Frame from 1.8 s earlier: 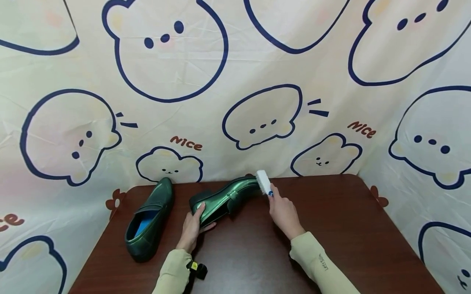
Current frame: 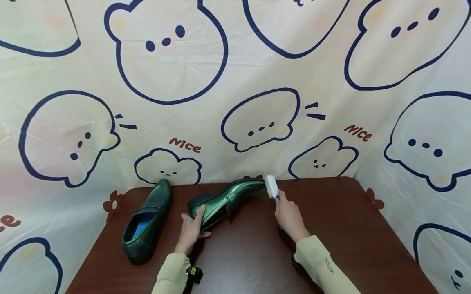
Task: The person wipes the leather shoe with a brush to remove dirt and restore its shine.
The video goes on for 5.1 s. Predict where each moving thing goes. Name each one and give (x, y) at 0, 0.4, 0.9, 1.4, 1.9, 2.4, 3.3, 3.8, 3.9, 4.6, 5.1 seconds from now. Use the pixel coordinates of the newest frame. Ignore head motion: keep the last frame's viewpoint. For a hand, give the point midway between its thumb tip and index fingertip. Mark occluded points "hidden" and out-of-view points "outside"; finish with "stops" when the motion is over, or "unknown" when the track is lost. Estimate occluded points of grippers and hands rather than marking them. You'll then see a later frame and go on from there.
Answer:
green leather loafer: (223, 203) (223, 204) (224, 197) (232, 201) (249, 210) (262, 210) (279, 211) stops
white and blue shoe brush: (273, 189) (274, 189) (274, 188) (290, 187) (308, 193) (305, 197) (303, 198) stops
left hand: (192, 210) (198, 214) (198, 208) (206, 213) (230, 216) (251, 223) (268, 221) (274, 219) (275, 220) (253, 235) (171, 222)
right hand: (272, 196) (272, 197) (274, 194) (289, 193) (308, 199) (305, 203) (303, 204) (304, 205) (303, 206) (303, 207) (306, 204)

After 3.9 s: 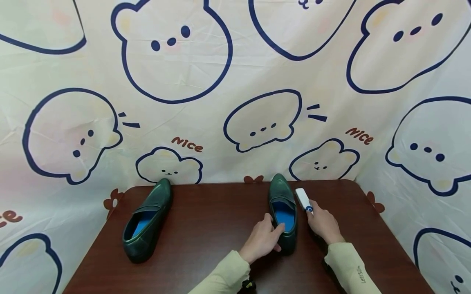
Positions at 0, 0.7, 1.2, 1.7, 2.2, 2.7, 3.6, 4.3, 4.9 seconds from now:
green leather loafer: (148, 220) (148, 220) (148, 220) (148, 220) (150, 219) (149, 220) (197, 220) (199, 220) (216, 215)
white and blue shoe brush: (305, 202) (305, 202) (305, 203) (305, 203) (305, 201) (305, 201) (302, 186) (301, 186) (293, 183)
left hand: (275, 221) (253, 235) (172, 221) (144, 229) (144, 234) (145, 235) (175, 233) (174, 227) (187, 218)
right hand: (304, 207) (304, 208) (307, 206) (306, 204) (305, 213) (306, 212) (301, 198) (300, 198) (292, 195)

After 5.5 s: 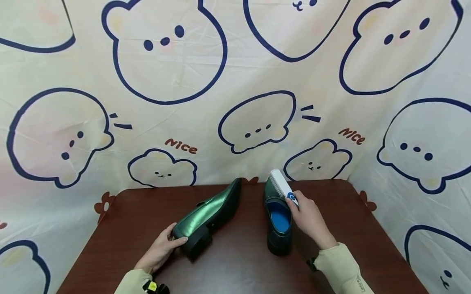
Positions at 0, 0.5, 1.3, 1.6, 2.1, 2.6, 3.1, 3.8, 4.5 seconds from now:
white and blue shoe brush: (284, 187) (268, 190) (217, 214) (216, 214) (188, 232) (214, 214) (198, 219) (211, 212) (203, 217)
right hand: (284, 199) (268, 202) (222, 229) (220, 228) (196, 244) (219, 229) (206, 233) (216, 225) (210, 231)

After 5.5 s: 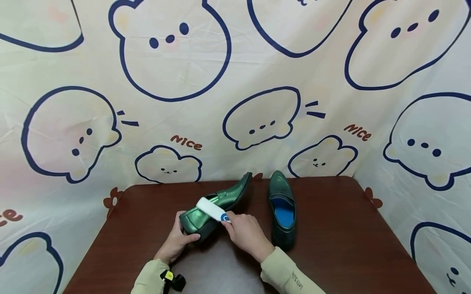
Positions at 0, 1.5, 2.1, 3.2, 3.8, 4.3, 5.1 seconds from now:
white and blue shoe brush: (213, 210) (208, 223) (219, 211) (213, 210) (222, 204) (208, 215) (215, 212)
right hand: (220, 223) (217, 231) (225, 222) (220, 223) (227, 217) (216, 227) (222, 223)

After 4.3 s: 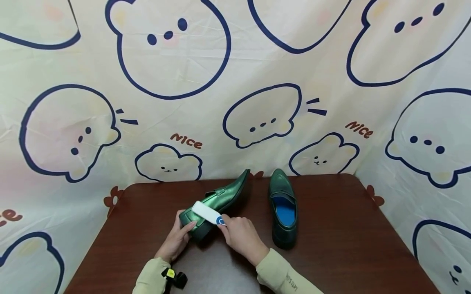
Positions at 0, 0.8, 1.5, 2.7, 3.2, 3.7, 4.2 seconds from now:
white and blue shoe brush: (209, 214) (216, 211) (229, 206) (211, 222) (233, 210) (215, 217) (233, 196)
right hand: (217, 226) (223, 222) (231, 220) (220, 231) (237, 220) (223, 226) (237, 209)

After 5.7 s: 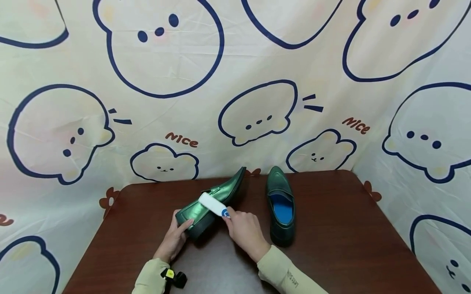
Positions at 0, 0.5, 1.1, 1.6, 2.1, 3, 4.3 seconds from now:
green leather loafer: (210, 203) (210, 203) (210, 203) (210, 203) (208, 204) (202, 211) (202, 212)
white and blue shoe brush: (215, 206) (209, 213) (219, 208) (231, 202) (229, 201) (234, 194) (218, 206)
left hand: (186, 215) (185, 215) (185, 215) (185, 215) (187, 214) (176, 220) (177, 220)
right hand: (221, 217) (217, 222) (224, 219) (235, 215) (234, 215) (237, 208) (225, 219)

